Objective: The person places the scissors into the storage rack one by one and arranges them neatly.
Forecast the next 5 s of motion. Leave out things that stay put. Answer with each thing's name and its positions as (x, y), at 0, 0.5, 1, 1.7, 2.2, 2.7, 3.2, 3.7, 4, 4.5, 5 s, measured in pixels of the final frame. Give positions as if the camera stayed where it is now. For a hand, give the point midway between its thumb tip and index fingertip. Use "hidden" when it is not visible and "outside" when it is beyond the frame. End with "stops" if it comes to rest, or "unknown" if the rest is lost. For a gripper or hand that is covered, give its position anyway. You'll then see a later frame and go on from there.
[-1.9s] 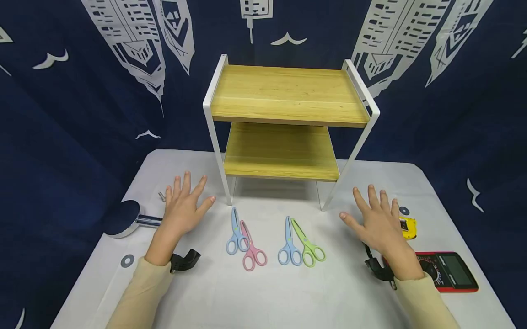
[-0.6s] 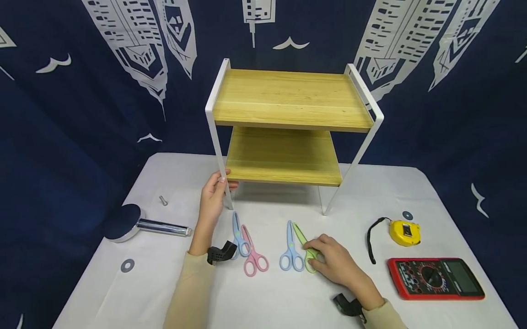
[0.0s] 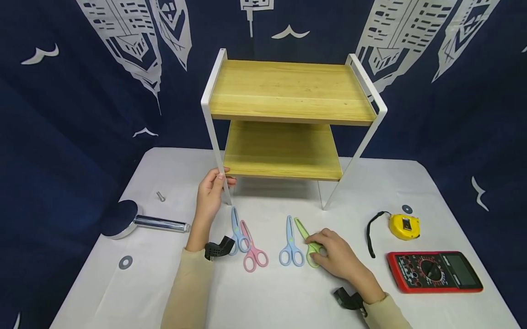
green scissors: (310, 244) (313, 245) (314, 247) (281, 189) (249, 100) (232, 90) stops
right hand: (315, 249) (318, 250) (316, 254) (288, 207) (253, 119) (233, 95) (234, 96) (237, 90) (259, 132) (284, 217) (295, 248)

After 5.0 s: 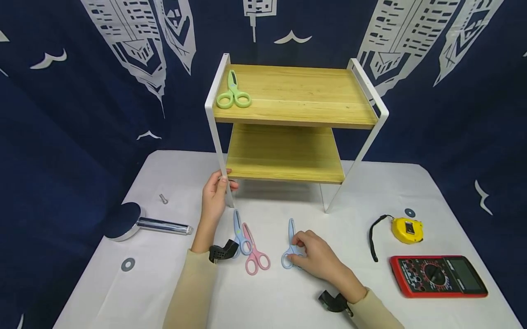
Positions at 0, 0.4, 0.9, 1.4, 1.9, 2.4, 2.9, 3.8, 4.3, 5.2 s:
light blue scissors: (291, 247) (292, 246) (297, 246) (299, 247) (297, 246) (277, 216) (274, 165) (267, 91) stops
right hand: (297, 251) (298, 253) (305, 253) (305, 255) (302, 254) (283, 226) (282, 181) (270, 98) (267, 100) (284, 97)

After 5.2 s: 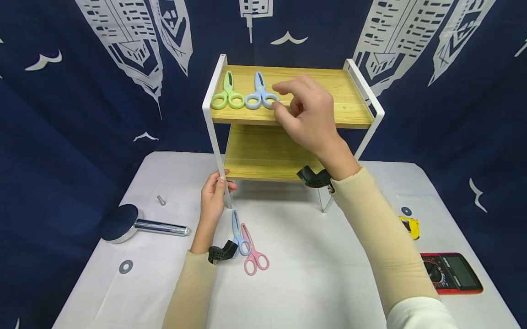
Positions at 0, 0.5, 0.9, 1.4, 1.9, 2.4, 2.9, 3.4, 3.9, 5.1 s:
pink scissors: (254, 252) (254, 252) (252, 251) (252, 252) (253, 252) (263, 246) (267, 244) (267, 244) (265, 242) (307, 87)
right hand: (281, 97) (253, 217) (256, 254) (257, 256) (258, 257) (269, 253) (273, 253) (273, 252) (271, 249) (306, 93)

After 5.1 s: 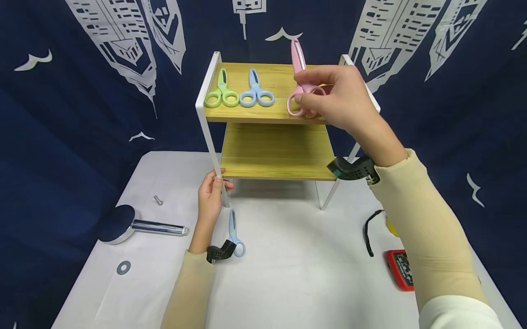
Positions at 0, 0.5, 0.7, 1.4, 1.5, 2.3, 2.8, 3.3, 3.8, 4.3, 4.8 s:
pink scissors: (302, 84) (288, 86) (286, 89) stops
light blue scissors: (233, 236) (233, 236) (233, 236) (233, 236) (233, 236) (233, 236) (233, 236) (234, 237) (236, 239) (235, 240) (243, 241)
right hand: (301, 90) (291, 89) (291, 91) (302, 80) (305, 79) (247, 209) (235, 236) (236, 246) (240, 247) (240, 248) (248, 248)

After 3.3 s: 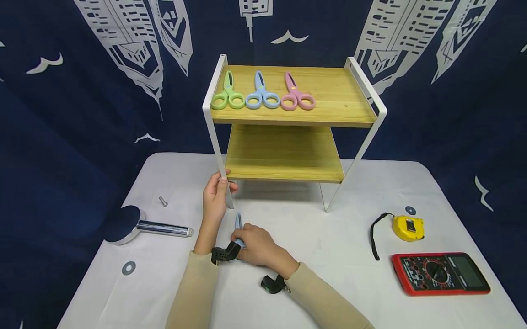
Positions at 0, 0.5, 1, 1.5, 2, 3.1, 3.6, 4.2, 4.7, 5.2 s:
light blue scissors: (239, 239) (240, 241) (240, 242) (248, 243) (277, 249) (341, 90) (328, 93) stops
right hand: (241, 247) (244, 249) (245, 250) (252, 249) (282, 256) (340, 94) (334, 92) (332, 91) (323, 102) (287, 207)

